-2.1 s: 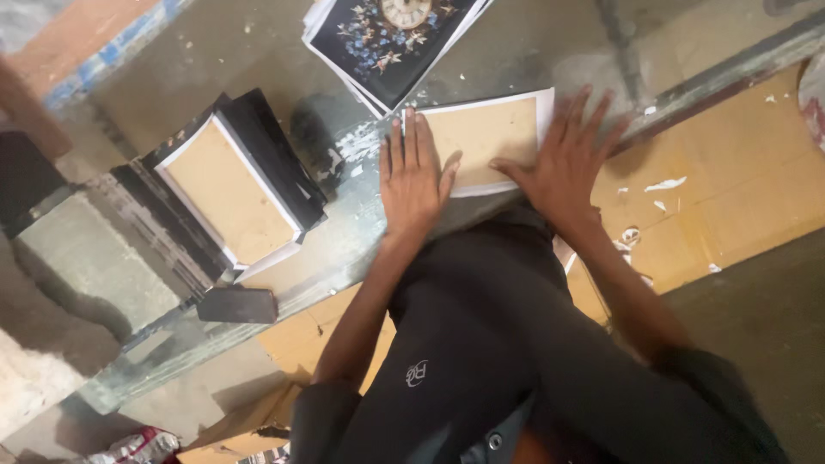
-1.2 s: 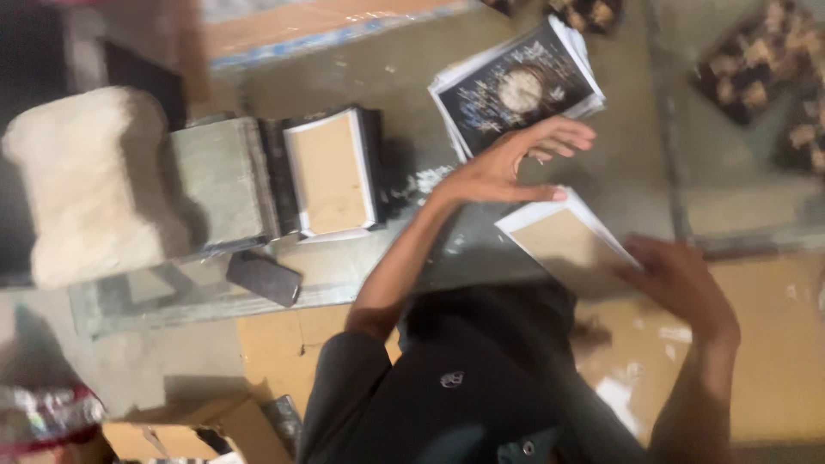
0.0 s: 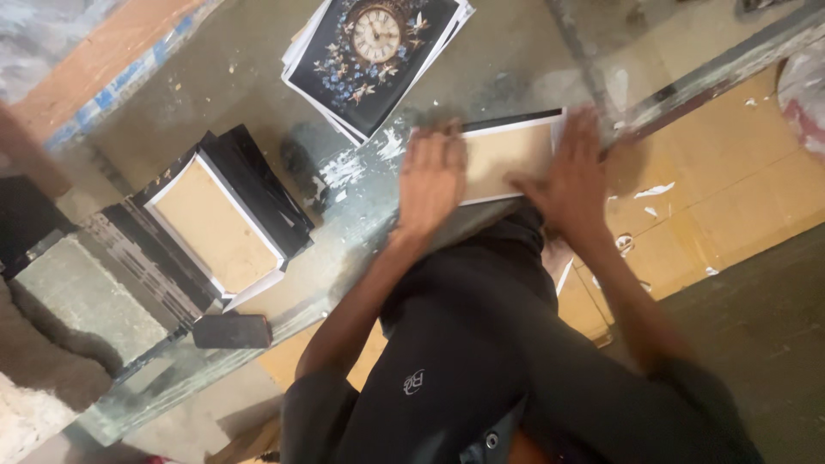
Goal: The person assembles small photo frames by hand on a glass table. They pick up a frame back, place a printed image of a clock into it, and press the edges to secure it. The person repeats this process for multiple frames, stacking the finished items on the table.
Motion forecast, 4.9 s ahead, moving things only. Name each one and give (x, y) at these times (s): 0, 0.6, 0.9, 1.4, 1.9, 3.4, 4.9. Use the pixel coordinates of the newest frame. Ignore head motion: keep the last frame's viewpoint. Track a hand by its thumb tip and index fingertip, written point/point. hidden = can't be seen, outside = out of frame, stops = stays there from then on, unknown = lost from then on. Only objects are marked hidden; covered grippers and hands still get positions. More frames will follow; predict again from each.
board wrapped in clock print: (492, 160) (512, 170) (501, 165) (499, 167) (513, 171) (501, 182) (512, 150)
left hand: (455, 161)/(452, 126) (491, 140)/(493, 124) (474, 94)/(492, 108) (468, 95)/(480, 118) (482, 116)/(492, 94) (545, 76)/(567, 33) (487, 139)/(501, 87)
right hand: (505, 180)/(573, 109) (540, 135)/(561, 87) (562, 99)/(539, 111) (555, 105)/(536, 111) (549, 127)/(551, 106) (506, 152)/(573, 100) (487, 161)/(540, 97)

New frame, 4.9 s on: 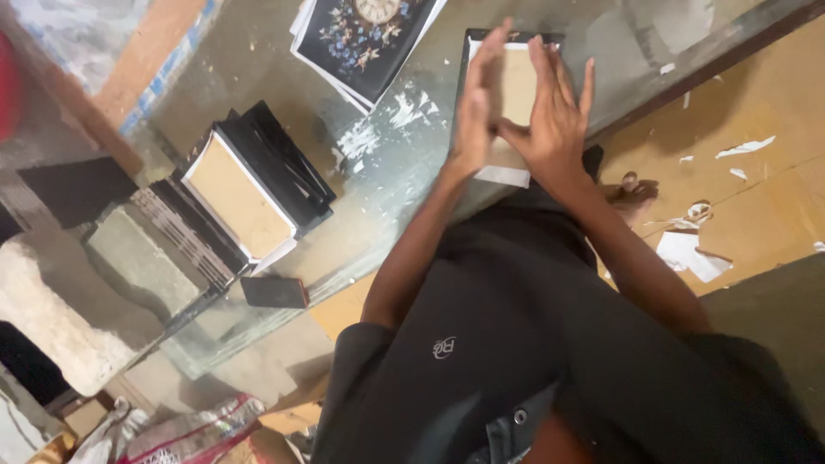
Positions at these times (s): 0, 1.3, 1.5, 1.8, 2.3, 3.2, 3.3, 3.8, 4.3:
board wrapped in clock print: (511, 106) (505, 97) (509, 98) (513, 98) (507, 146) (500, 137) (499, 136) (492, 137) (501, 137)
left hand: (477, 95)/(495, 34) (440, 64)/outside (484, 53)/outside (533, 15)/outside (477, 79)/(478, 60) (449, 95)/(472, 96) (452, 95)/(469, 94) (442, 91)/(460, 90) (450, 103)/(458, 98)
right hand: (488, 120)/(541, 41) (514, 111)/(594, 44) (512, 117)/(596, 47) (514, 115)/(595, 44) (520, 99)/(539, 63) (509, 107)/(512, 67) (509, 107)/(510, 68) (549, 66)/(540, 93) (528, 88)/(527, 75)

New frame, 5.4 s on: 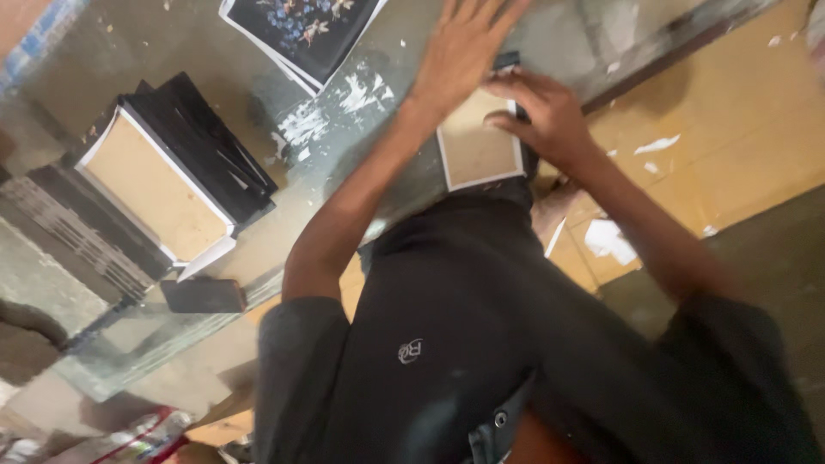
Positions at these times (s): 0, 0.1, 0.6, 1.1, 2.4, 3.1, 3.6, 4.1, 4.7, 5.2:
board wrapped in clock print: (480, 129) (486, 137) (478, 151) (460, 144) hidden hidden (389, 24) (432, 142) (418, 154) (425, 144)
left hand: (496, 46)/outside (507, 38)/outside (550, 49)/(589, 5) (340, 80)/(361, 54) unknown
right hand: (491, 126)/(493, 85) (492, 127)/(501, 84) (490, 134)/(582, 58) (462, 103)/(462, 72) (407, 146)/(415, 113) (417, 142)/(421, 118) (476, 65)/(479, 12) (437, 120)/(432, 91) (435, 115)/(429, 87) (431, 151)/(417, 85)

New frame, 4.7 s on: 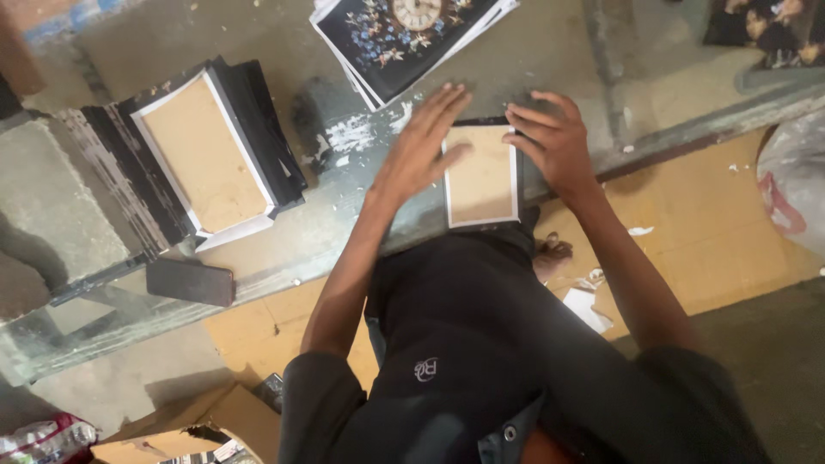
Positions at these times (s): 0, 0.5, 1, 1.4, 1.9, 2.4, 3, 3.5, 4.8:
board wrapped in clock print: (482, 174) (484, 167) (487, 154) (482, 159) (480, 165) (476, 164) (472, 162) (473, 157) (470, 169)
left hand: (463, 146)/(466, 102) (471, 159)/(477, 133) (512, 53)/(520, 23) (481, 55)/(490, 21) (393, 180)/(394, 142) (375, 176)/(380, 139) (381, 170)/(385, 133) (381, 166)/(384, 129) (477, 78)/(497, 35)
right hand: (506, 143)/(509, 117) (490, 175)/(496, 113) (493, 161)/(496, 130) (481, 173)/(510, 122) (430, 175)/(440, 129) (429, 174)/(433, 133) (477, 178)/(483, 131) (446, 169)/(498, 119) (466, 194)/(536, 123)

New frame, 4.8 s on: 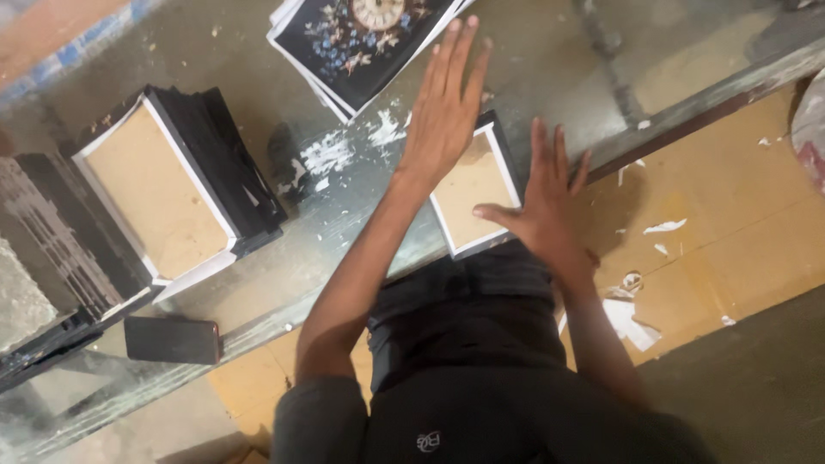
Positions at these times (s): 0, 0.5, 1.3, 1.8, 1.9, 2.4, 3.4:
board wrapped in clock print: (473, 188) (469, 190) (484, 177) (87, 201) (126, 208) (107, 198) outside
board wrapped in clock print: (155, 193) (155, 193) (155, 193) hidden hidden hidden (124, 205)
left hand: (466, 88)/(481, 38) (491, 60)/(529, 14) (515, 97)/(485, 93) (218, 221)/(133, 206) (243, 226)/(165, 208) (117, 257)/(65, 230) outside
right hand: (473, 216)/(541, 127) (472, 211)/(542, 121) (470, 222)/(529, 124) (467, 177)/(516, 120) (468, 175)/(514, 119) (467, 165)/(485, 124) (243, 223)/(217, 216)

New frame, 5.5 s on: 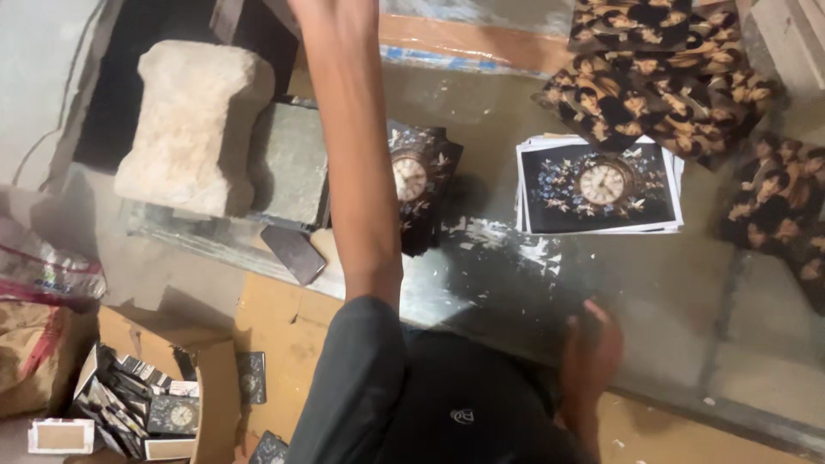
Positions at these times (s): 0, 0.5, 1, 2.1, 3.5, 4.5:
board wrapped in clock print: hidden hidden hidden (527, 343) (557, 347) (571, 360)
left hand: outside outside outside (529, 305)/(551, 286) (647, 321)/(693, 326) (535, 349)/(526, 344)
right hand: (576, 319)/(594, 303) (554, 344)/(576, 336) (554, 338)/(565, 331) (560, 336)/(573, 309) (562, 351)/(645, 352) (606, 369)/(627, 350)

